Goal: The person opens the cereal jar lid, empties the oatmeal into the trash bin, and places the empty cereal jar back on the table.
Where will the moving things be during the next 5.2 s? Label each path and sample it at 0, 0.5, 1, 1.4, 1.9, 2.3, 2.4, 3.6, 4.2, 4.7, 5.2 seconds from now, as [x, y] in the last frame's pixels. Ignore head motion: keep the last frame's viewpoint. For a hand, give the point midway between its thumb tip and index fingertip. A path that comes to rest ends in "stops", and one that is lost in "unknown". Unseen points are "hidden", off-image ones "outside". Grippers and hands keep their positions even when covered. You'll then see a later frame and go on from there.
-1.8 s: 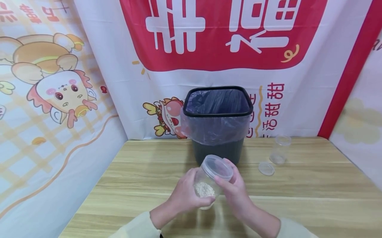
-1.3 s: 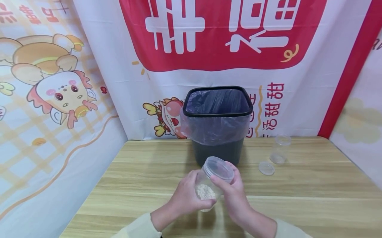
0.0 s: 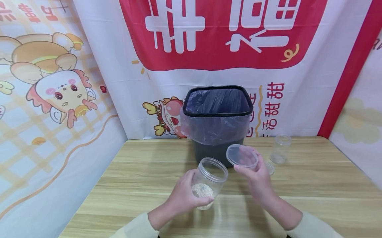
clear plastic cereal jar: [208, 183] [206, 182] [203, 182] [205, 185] [204, 187] [203, 188] stops
large clear plastic jar lid: [242, 156] [255, 156] [266, 155] [273, 156] [281, 160] [289, 162] [289, 163] [290, 175] stops
left hand: [204, 184] [202, 182] [201, 185] [200, 188] [200, 190] [199, 190] [199, 190] [196, 192] [196, 192] [196, 189] [196, 184]
right hand: [237, 157] [250, 155] [261, 154] [268, 154] [275, 160] [283, 165] [284, 166] [286, 176] [284, 177] [282, 169] [268, 171]

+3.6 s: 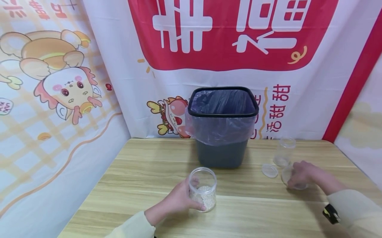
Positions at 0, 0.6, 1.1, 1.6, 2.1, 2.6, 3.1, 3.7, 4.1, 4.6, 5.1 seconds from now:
clear plastic cereal jar: [203, 190] [203, 190] [203, 190] [204, 190] [204, 190] [204, 190] [212, 189] [218, 187] [217, 187] [217, 186] [220, 185]
left hand: [199, 193] [199, 193] [199, 190] [199, 184] [200, 183] [201, 182] [205, 183] [208, 183] [208, 184] [208, 184] [206, 180]
right hand: [290, 179] [288, 180] [286, 172] [272, 174] [257, 182] [247, 183] [239, 183] [223, 186] [219, 188] [216, 189] [220, 189]

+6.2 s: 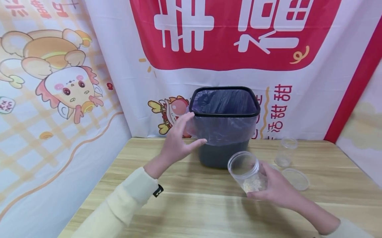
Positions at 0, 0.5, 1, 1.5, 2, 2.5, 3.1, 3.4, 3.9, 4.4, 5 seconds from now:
clear plastic cereal jar: [248, 174] [258, 162] [264, 144] [271, 118] [268, 89] [255, 83] [250, 86] [249, 86] [246, 88] [244, 89] [241, 91]
left hand: [197, 128] [203, 113] stops
right hand: [246, 178] [254, 169] [258, 149] [264, 119] [263, 95] [254, 88] [251, 89] [251, 90] [249, 88] [249, 87] [247, 86]

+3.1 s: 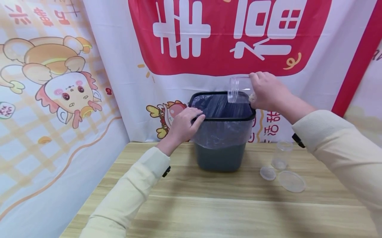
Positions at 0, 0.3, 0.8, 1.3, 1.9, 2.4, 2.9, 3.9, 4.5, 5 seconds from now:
clear plastic cereal jar: [246, 90] [245, 91] [242, 92] [240, 94] [238, 95] [235, 95] [233, 97] [229, 101] [227, 95] [229, 102]
right hand: [247, 93] [247, 94] [245, 93] [245, 91] [243, 90] [240, 88] [235, 89] [227, 94] [227, 90] [227, 95]

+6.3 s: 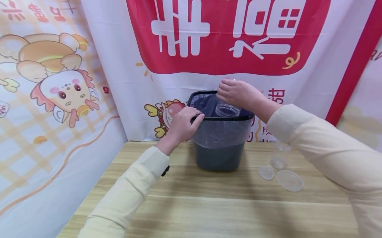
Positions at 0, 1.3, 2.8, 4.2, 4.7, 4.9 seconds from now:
clear plastic cereal jar: [229, 100] [228, 99] [249, 90] [272, 118] [274, 132] [272, 140]
right hand: [227, 92] [230, 91] [254, 94] [269, 119] [266, 133] [264, 142]

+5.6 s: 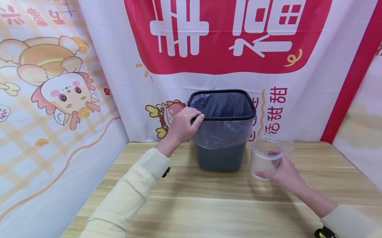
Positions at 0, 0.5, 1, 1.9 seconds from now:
clear plastic cereal jar: [266, 160] [258, 170] [254, 173] hidden
right hand: [259, 162] [252, 172] [249, 176] unknown

